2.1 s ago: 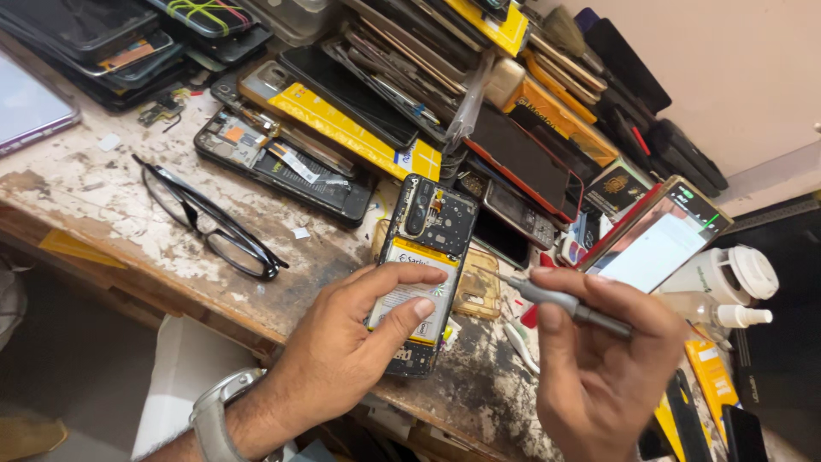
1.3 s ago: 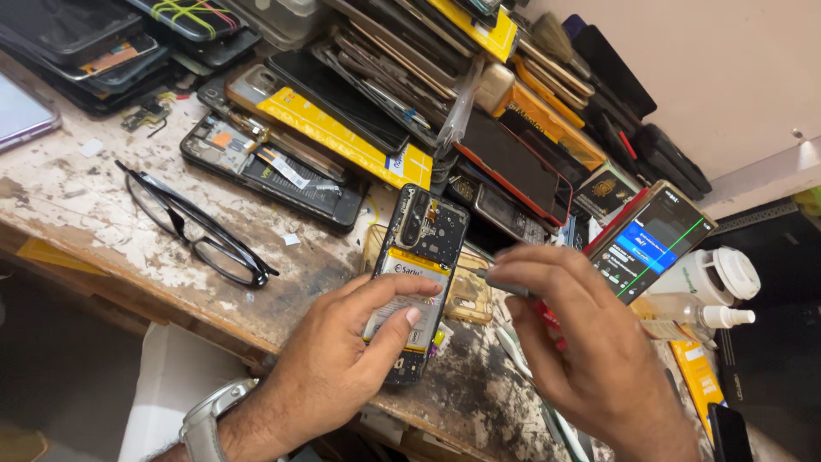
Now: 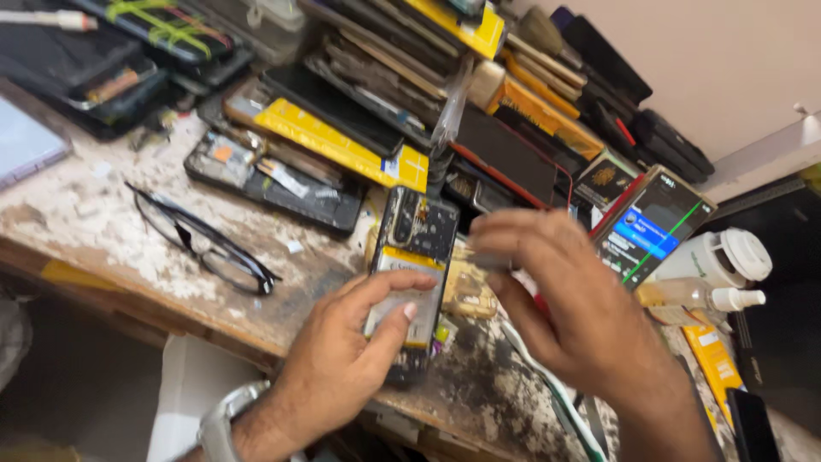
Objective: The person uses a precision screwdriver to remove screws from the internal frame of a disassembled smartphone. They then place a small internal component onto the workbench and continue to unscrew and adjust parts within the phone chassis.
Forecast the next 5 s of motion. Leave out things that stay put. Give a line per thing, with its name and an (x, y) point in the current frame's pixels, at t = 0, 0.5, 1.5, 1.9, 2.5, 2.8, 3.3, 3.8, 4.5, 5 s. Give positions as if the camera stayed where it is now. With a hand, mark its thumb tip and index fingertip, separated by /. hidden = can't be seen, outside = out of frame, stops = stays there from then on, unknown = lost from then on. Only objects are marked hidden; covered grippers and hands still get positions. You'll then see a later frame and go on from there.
opened smartphone with exposed white and yellow battery: (408, 285) (403, 279) (389, 258) (394, 261) (394, 260) (394, 261) (407, 274) (407, 271) (403, 273) (400, 272)
grey precision screwdriver: (503, 262) (505, 250) (500, 305) (486, 314) (484, 312) (493, 307) (494, 280) (458, 257) (419, 246) (418, 237)
left hand: (407, 308)/(427, 281) (404, 306)/(421, 275) (406, 288)/(411, 275) (409, 290)/(408, 283) (405, 290)/(408, 284) (408, 289)/(414, 270) (410, 303)/(425, 273) (407, 306)/(422, 276) (401, 305)/(419, 271) (399, 305)/(419, 271)
right hand: (482, 284)/(474, 252) (485, 265)/(482, 240) (498, 317)/(511, 292) (477, 329)/(490, 302) (474, 330)/(485, 306) (487, 324)/(504, 302) (478, 289)/(489, 263) (444, 265)/(449, 242) (424, 273)/(392, 225) (421, 268)/(401, 203)

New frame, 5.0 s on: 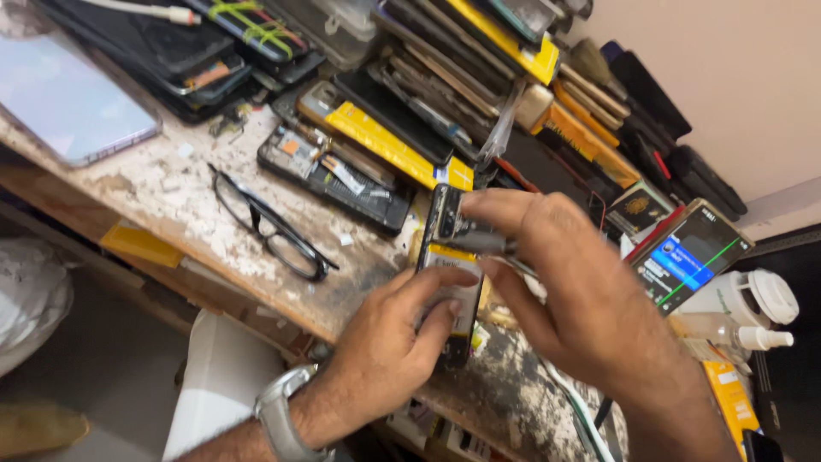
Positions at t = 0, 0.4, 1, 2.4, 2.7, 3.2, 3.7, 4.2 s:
opened smartphone with exposed white and yellow battery: (450, 276) (449, 275) (443, 274) (409, 260) stops
grey precision screwdriver: (490, 243) (495, 241) (482, 239) (541, 287) (521, 310) (510, 310) (507, 316) (522, 347)
left hand: (448, 307)/(468, 277) (447, 303)/(466, 273) (446, 300)/(460, 268) (422, 291)/(428, 265) (428, 292)/(435, 275) (428, 291)/(426, 283) (426, 294)/(426, 284) (419, 320)/(431, 259)
right hand: (488, 272)/(480, 211) (483, 252)/(478, 207) (475, 263)/(471, 222) (534, 289)/(553, 263) (516, 319)/(541, 291) (503, 321)/(529, 293) (498, 329)/(523, 299) (505, 353)/(527, 330)

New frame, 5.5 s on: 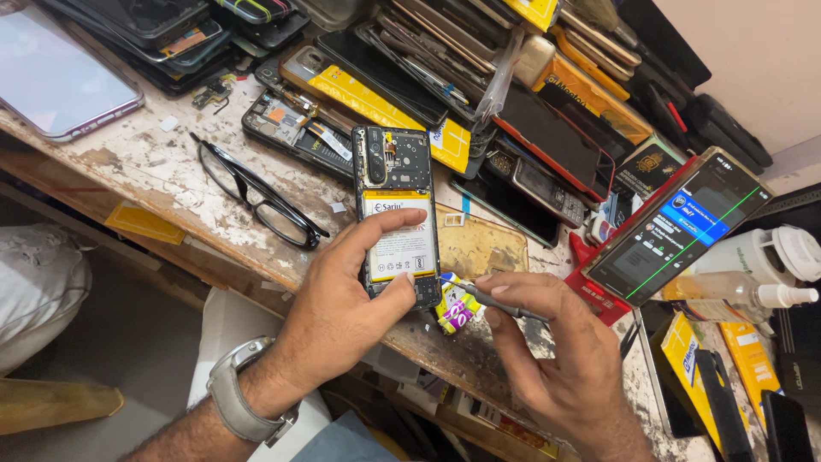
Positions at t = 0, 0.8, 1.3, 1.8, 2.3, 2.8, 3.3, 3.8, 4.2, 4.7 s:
grey precision screwdriver: (503, 304) (516, 293) (507, 288) (505, 287) (500, 288) (515, 292) (499, 304) (480, 298) (486, 301) (489, 300)
left hand: (406, 280)/(416, 216) (406, 276)/(421, 233) (425, 270)/(429, 262) (422, 268)/(423, 258) (417, 267)/(420, 256) (417, 266)/(424, 246) (414, 281)/(423, 237) stops
right hand: (490, 319)/(543, 278) (505, 307)/(528, 283) (498, 300)/(525, 276) (499, 300)/(528, 278) (492, 303)/(517, 281) (505, 304)/(534, 284) (491, 314)/(513, 296) (482, 321)/(487, 302) (486, 319)/(475, 282) (478, 320)/(479, 266)

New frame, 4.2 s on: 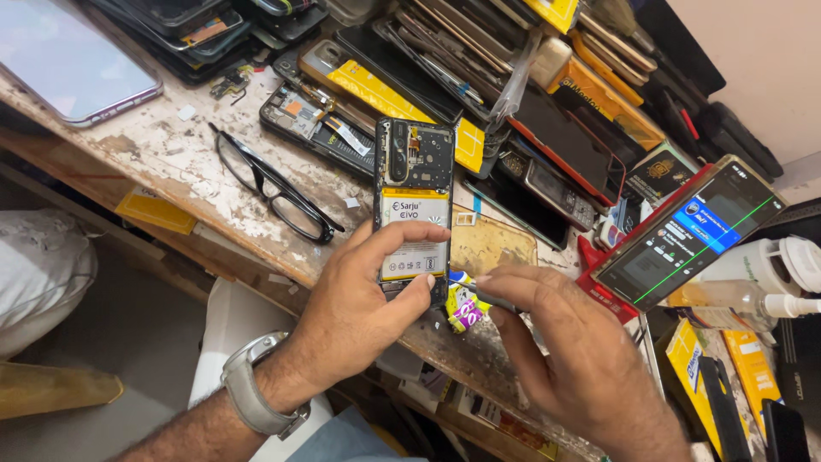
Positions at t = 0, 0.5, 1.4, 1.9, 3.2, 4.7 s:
opened smartphone with exposed white and yellow battery: (413, 216) (412, 215) (411, 215) (412, 217) (409, 211) (403, 168)
left hand: (427, 281)/(439, 235) (428, 282)/(440, 237) (427, 279)/(440, 233) (424, 278)/(438, 228) (421, 280)/(433, 228) (455, 204)/(462, 161)
right hand: (498, 320)/(490, 282) (490, 321)/(494, 267) (488, 315)/(515, 293) (481, 320)/(494, 285) (487, 317)/(493, 276) (517, 258)/(504, 219)

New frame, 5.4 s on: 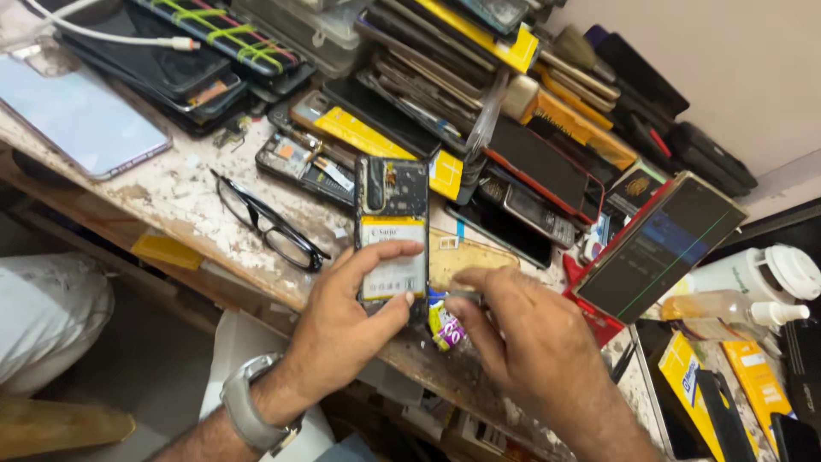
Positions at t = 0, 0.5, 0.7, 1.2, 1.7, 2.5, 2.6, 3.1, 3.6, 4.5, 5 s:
grey precision screwdriver: (472, 298) (463, 306) (489, 300) (511, 269) (520, 273) (491, 302) (491, 303) (495, 304) (480, 320) (462, 318) (452, 318)
left hand: (404, 300)/(413, 248) (405, 298)/(414, 248) (406, 298)/(409, 249) (403, 293)/(408, 253) (407, 289)/(411, 251) (415, 286)/(417, 278) (415, 287)/(417, 279) (413, 284)/(417, 260) (402, 301)/(411, 234) stops
right hand: (457, 318)/(457, 281) (456, 321)/(460, 288) (475, 306)/(489, 278) (497, 272)/(505, 257) (511, 280)/(522, 262) (477, 316)/(499, 297) (476, 316)/(498, 296) (482, 319)/(509, 300) (477, 336)/(499, 316) (456, 334)/(475, 317) (446, 331)/(450, 298)

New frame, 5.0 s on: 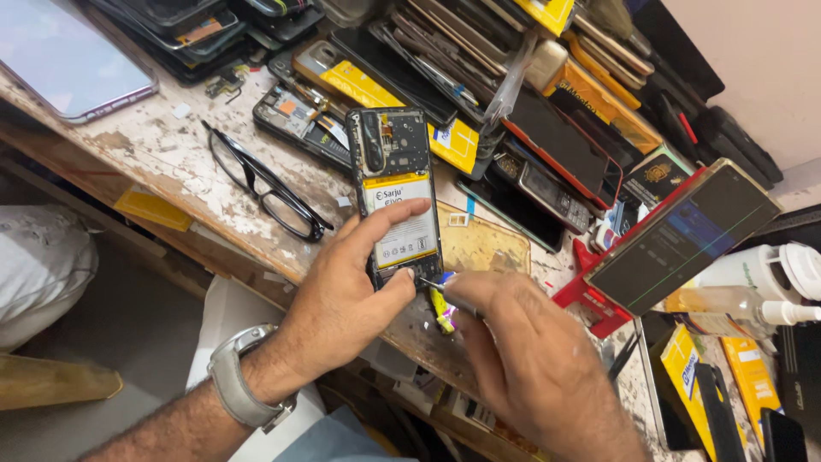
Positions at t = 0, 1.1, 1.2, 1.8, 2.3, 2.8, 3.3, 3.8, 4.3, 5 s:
grey precision screwdriver: (464, 302) (454, 293) (468, 293) (475, 286) (510, 254) (513, 284) (514, 305) (506, 304) (506, 304) (487, 291)
left hand: (407, 277)/(420, 205) (406, 277)/(415, 207) (400, 275)/(414, 206) (405, 274)/(417, 202) (403, 263)/(414, 219) (411, 254)/(424, 229) (396, 251)/(416, 211) (396, 252)/(417, 213) (395, 252)/(417, 214) (399, 262)/(420, 219)
right hand: (456, 315)/(464, 280) (452, 303)/(458, 270) (448, 316)/(454, 283) (478, 297)/(487, 274) (496, 258)/(508, 245) (503, 300)/(529, 285) (501, 314)/(523, 304) (494, 315)/(515, 305) (495, 314)/(513, 302) (478, 301)/(481, 265)

